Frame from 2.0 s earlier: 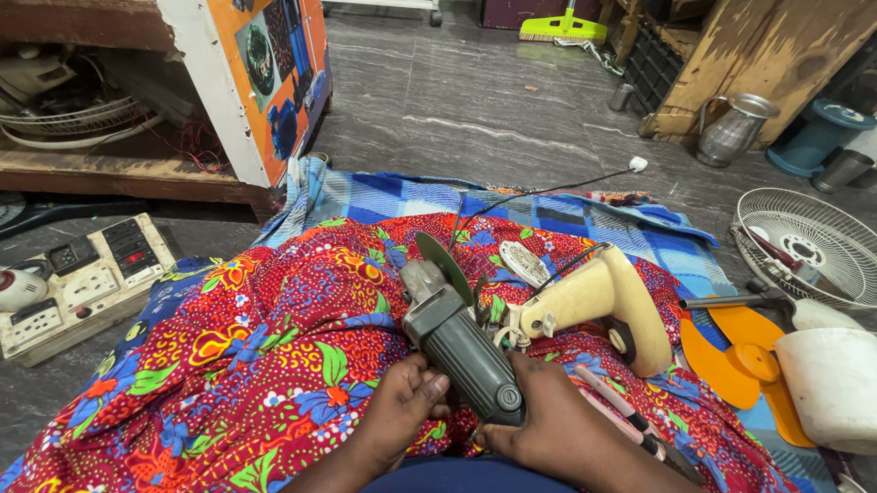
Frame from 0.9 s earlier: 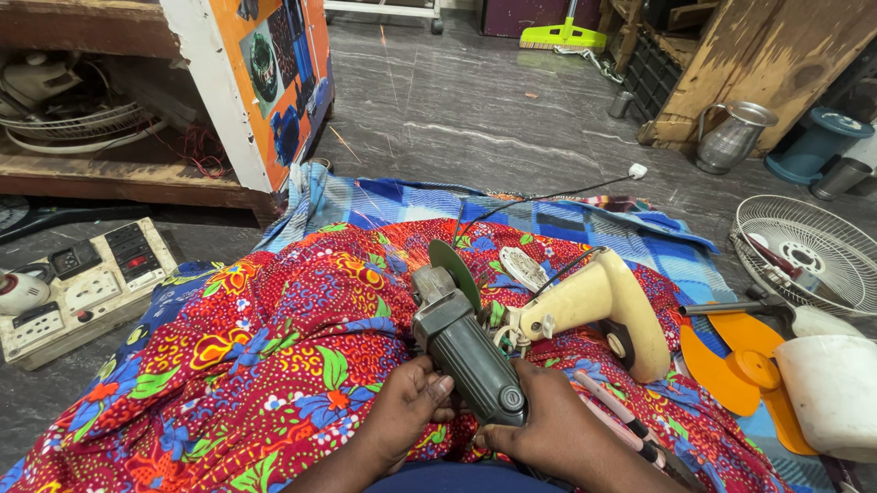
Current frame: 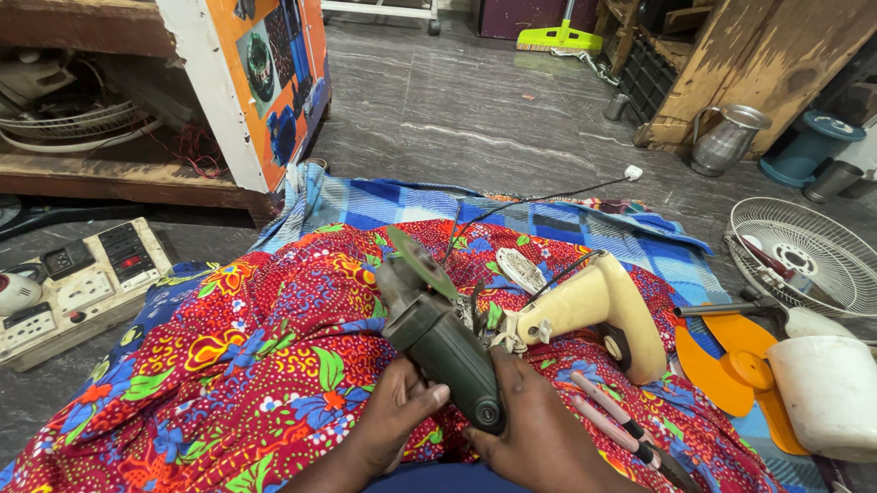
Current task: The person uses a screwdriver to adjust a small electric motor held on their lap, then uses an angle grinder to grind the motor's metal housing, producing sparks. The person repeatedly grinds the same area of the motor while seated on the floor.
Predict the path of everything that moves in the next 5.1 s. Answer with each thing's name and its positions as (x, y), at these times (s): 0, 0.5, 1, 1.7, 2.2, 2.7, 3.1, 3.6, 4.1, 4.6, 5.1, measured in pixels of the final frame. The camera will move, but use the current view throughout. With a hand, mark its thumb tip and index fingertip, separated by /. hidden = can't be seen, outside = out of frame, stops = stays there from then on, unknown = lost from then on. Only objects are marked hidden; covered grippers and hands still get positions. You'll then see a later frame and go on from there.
pink-handled pliers: (626, 430) (626, 430) (626, 430) (612, 269) (515, 254) (510, 257) (503, 263) (483, 256) (567, 215) (603, 331) (633, 426)
left hand: (444, 388)/(457, 355) (466, 384)/(462, 348) (460, 383)/(454, 343) (458, 384)/(453, 348) (460, 385)/(455, 349) (460, 386)/(456, 350) (461, 386)/(458, 355) (461, 386)/(457, 353) (462, 386)/(460, 355) (466, 387)/(463, 354) (466, 392)/(460, 350)
right hand: (472, 436)/(487, 340) (458, 445)/(486, 334) (574, 402)/(594, 355) (682, 205)/(637, 224) (551, 197)/(532, 187) (545, 211)/(532, 193) (517, 212)/(514, 192) (505, 238)/(482, 228) (608, 141)/(574, 159) (610, 392)/(622, 385) (466, 452)/(465, 360)

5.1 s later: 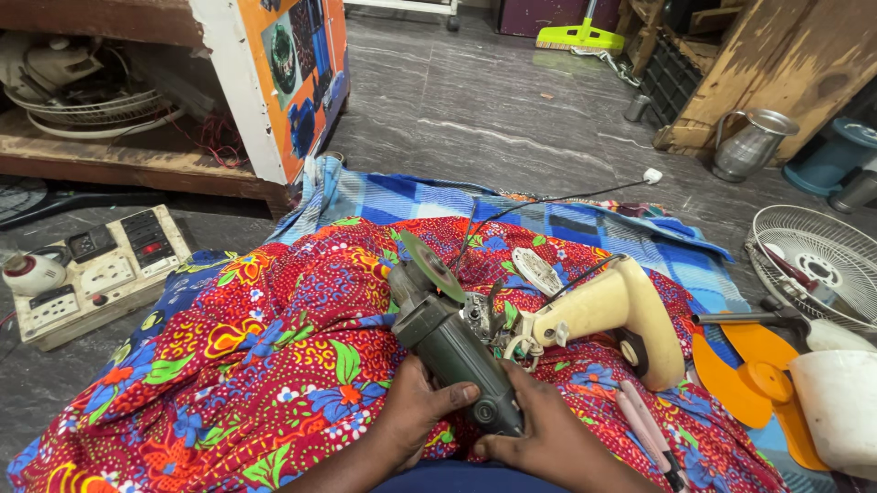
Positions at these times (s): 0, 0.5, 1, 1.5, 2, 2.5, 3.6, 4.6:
dark angle grinder with green disc: (454, 353) (479, 354) (472, 355) stops
left hand: (477, 391)/(472, 349) (473, 397)/(477, 371) (465, 392)/(472, 371) (465, 394)/(473, 370) (464, 392)/(472, 371) (468, 389)/(476, 363) (467, 393)/(475, 371) (463, 392)/(471, 369)
right hand: (475, 451)/(477, 359) (520, 455)/(504, 398) (509, 453)/(496, 413) (509, 454)/(492, 410) (510, 456)/(488, 411) (510, 453)/(494, 405) (508, 458)/(492, 406) (506, 454)/(495, 414)

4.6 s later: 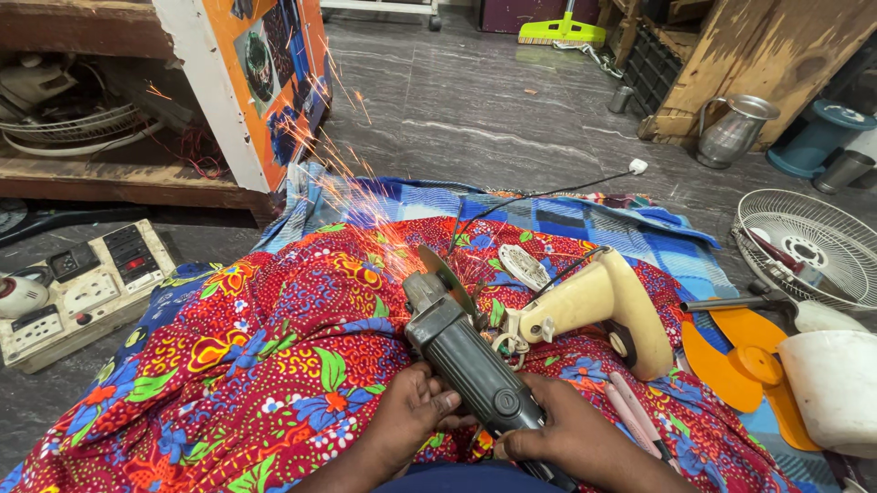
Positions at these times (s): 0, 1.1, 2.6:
right hand: (504, 452)/(492, 412) (504, 456)/(484, 401) (480, 445)/(485, 369)

